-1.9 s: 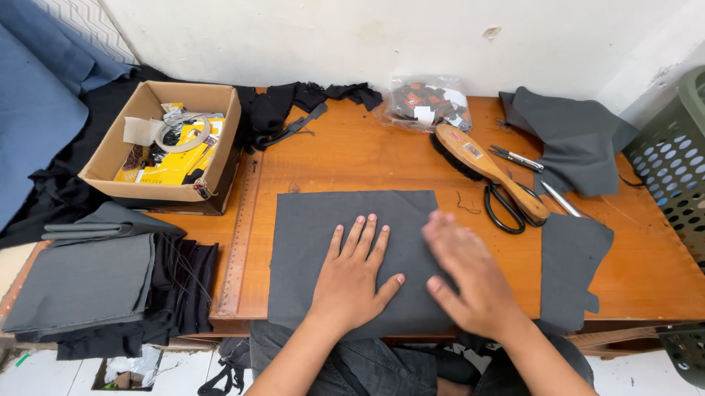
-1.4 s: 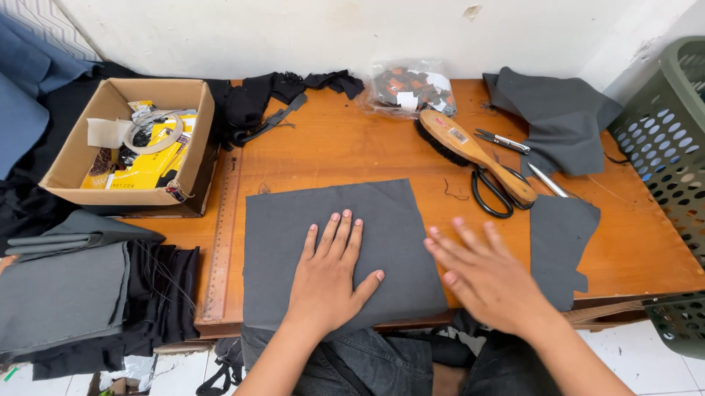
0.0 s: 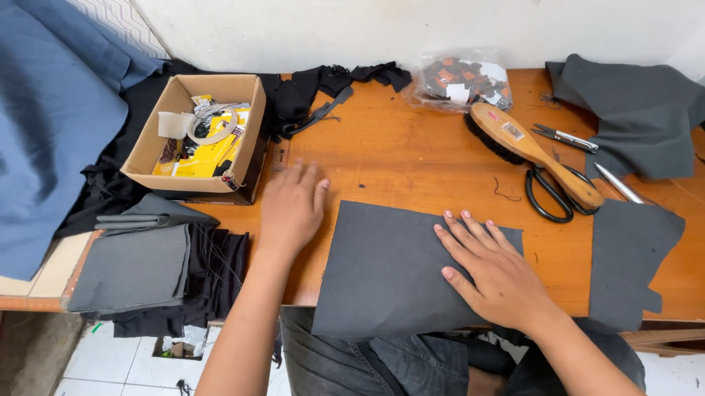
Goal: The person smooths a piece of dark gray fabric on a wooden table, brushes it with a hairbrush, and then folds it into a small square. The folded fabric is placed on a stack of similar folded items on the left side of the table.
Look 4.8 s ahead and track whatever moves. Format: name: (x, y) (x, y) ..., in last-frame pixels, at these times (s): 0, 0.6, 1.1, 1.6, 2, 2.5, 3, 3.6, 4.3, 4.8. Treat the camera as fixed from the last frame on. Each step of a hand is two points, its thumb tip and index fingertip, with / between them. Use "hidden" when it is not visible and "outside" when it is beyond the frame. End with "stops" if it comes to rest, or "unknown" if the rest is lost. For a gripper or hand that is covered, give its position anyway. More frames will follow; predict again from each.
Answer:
dark gray rectangular fabric piece: (410, 272) (414, 271) (436, 253) (440, 247) (439, 244) (442, 237) (437, 262) (415, 261) (412, 253) (407, 250)
left hand: (325, 182)/(316, 167) (316, 201)/(317, 194) (321, 265)/(320, 256) (349, 246)/(343, 214) (334, 247)/(324, 221) (319, 329)/(349, 301) (353, 328)/(369, 316) (347, 261)/(348, 269) (351, 256)/(344, 252) (324, 255)/(321, 238)
right hand: (445, 270)/(437, 226) (446, 271)/(439, 225) (448, 230)/(446, 191) (439, 246)/(431, 209) (437, 236)/(431, 201) (545, 287)/(508, 273) (529, 336)/(515, 320) (475, 314)/(455, 331) (485, 219)/(480, 211) (485, 232)/(490, 197)

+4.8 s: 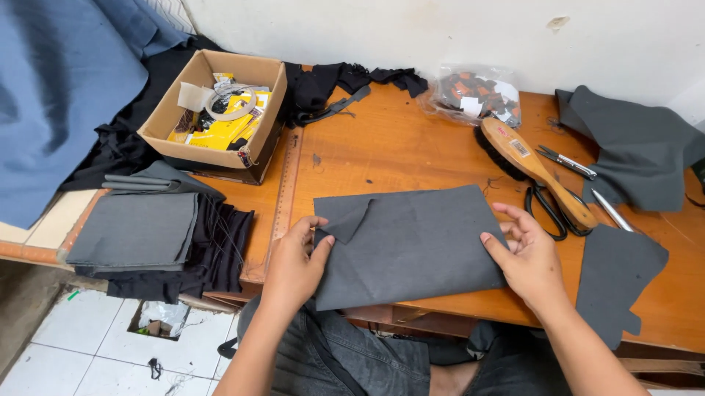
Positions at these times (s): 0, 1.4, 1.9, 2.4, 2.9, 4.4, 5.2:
dark gray rectangular fabric piece: (408, 246) (413, 237) stops
left hand: (328, 240)/(326, 224) (392, 264)/(380, 222) (389, 265)/(379, 223) (392, 268)/(373, 223) (390, 268)/(367, 224) (381, 265)/(365, 224) (385, 268)/(362, 225)
right hand: (483, 238)/(492, 206) (443, 300)/(441, 255) (388, 310)/(390, 259) (442, 262)/(454, 220) (504, 211)/(534, 201) (389, 320)/(386, 267) (382, 239)/(367, 211)

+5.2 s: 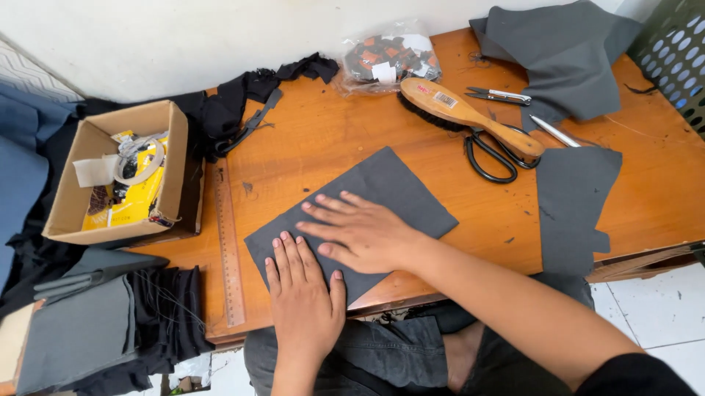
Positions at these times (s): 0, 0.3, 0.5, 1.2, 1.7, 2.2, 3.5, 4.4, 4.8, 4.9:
dark gray rectangular fabric piece: (352, 228) (349, 228) (347, 228) (345, 228) (342, 233) (342, 231) (345, 244) (345, 236) (334, 233) (329, 233)
left hand: (336, 274)/(299, 239) (336, 274)/(299, 239) (335, 273)/(298, 239) (344, 268)/(310, 228) (306, 309)/(257, 275) (330, 227)/(317, 195) (275, 297)/(263, 278) (269, 251)/(242, 230) (283, 248)/(272, 227) (307, 253)/(294, 219)
right hand: (318, 249)/(300, 223) (402, 162)/(405, 137) (355, 241)/(336, 202) (382, 285)/(365, 231) (383, 307)/(362, 227) (383, 308)/(362, 229) (451, 218)/(451, 210) (416, 196)/(426, 174) (402, 199)/(411, 170) (375, 227)/(377, 181)

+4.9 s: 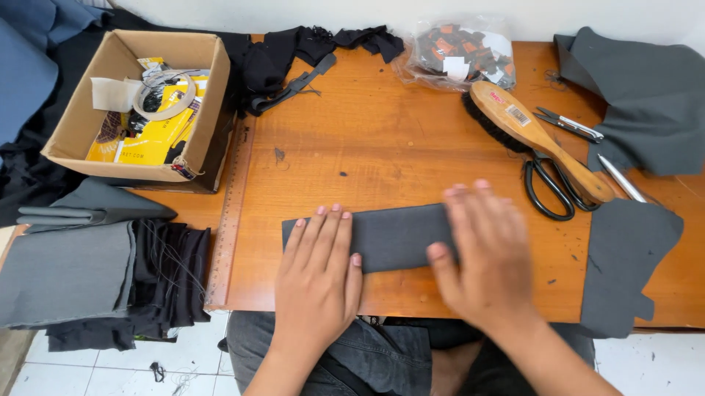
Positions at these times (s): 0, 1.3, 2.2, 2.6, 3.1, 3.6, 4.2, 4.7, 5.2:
left hand: (355, 255)/(348, 214) (368, 267)/(358, 218) (369, 266)/(355, 218) (389, 275)/(354, 215) (387, 275)/(354, 214) (385, 275)/(353, 216) (387, 274)/(352, 215) (390, 270)/(359, 211) (336, 244)/(287, 214)
right hand: (434, 245)/(448, 194) (361, 280)/(358, 225) (490, 270)/(534, 224) (500, 273)/(521, 259) (527, 255)/(528, 259) (379, 265)/(372, 214) (385, 259)/(374, 216) (417, 251)/(409, 206) (426, 251)/(409, 208)

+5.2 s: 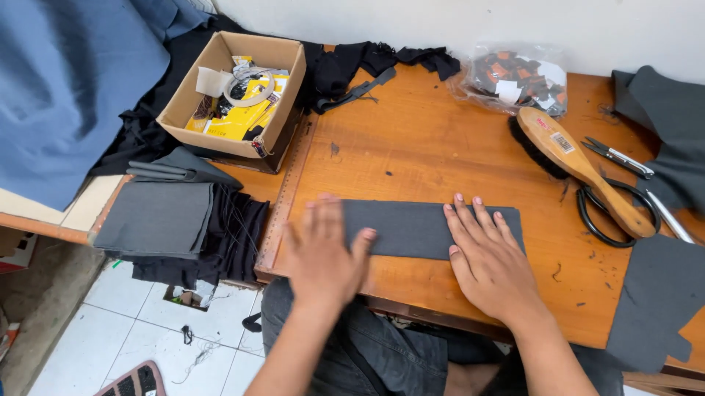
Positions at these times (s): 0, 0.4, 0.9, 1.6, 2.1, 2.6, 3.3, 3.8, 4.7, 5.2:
dark gray rectangular fabric piece: (421, 230) (422, 230) (419, 274) (436, 281) (427, 283) (433, 284) (429, 290) (402, 291) (421, 246) (424, 280)
left hand: (374, 231)/(334, 200) (401, 272)/(394, 224) (370, 306)/(377, 260) (372, 289)/(363, 261) (363, 295)/(350, 265) (362, 297)/(349, 268) (381, 319)/(357, 266) (389, 295)/(373, 323) (377, 258)/(374, 203) (364, 239)/(384, 212)
right hand: (455, 252)/(445, 211) (455, 260)/(455, 214) (499, 335)/(479, 306) (393, 334)/(388, 269) (438, 332)/(426, 265) (442, 292)/(431, 248) (412, 306)/(410, 284) (396, 315)/(395, 300) (473, 251)/(480, 214) (477, 241)/(474, 228)

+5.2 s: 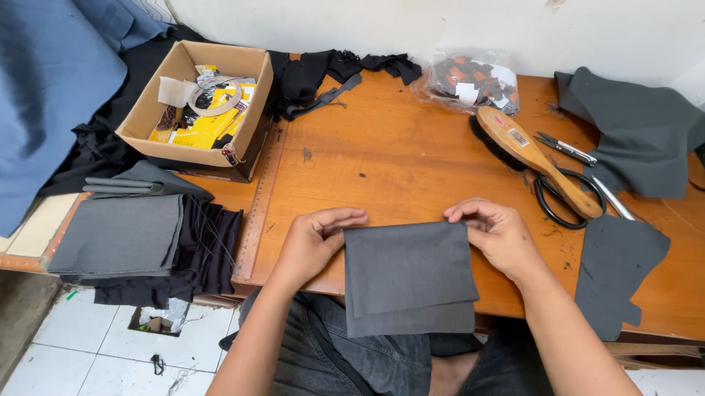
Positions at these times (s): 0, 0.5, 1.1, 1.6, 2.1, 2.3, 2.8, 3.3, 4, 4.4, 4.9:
dark gray rectangular fabric piece: (409, 275) (404, 252) (405, 241) (406, 246) (410, 250) (411, 250) (413, 248) (416, 248) (414, 247) (416, 247) (426, 249)
left hand: (347, 239)/(365, 212) (336, 221)/(352, 207) (335, 257)/(338, 257) (341, 277)/(347, 255) (344, 282)/(357, 251) (358, 292)/(369, 260) (363, 292)/(370, 267) (371, 293)/(366, 254) (357, 281)/(361, 258) (356, 282)/(361, 260) (422, 277)/(424, 247)
right hand: (454, 233)/(451, 221) (457, 199)/(446, 183) (383, 293)/(393, 276) (418, 280)/(412, 277) (415, 306)/(410, 303) (396, 330)/(402, 310) (429, 313)/(421, 302) (433, 299)/(428, 295) (416, 301)/(413, 302) (428, 315)/(415, 307) (471, 315)/(468, 305)

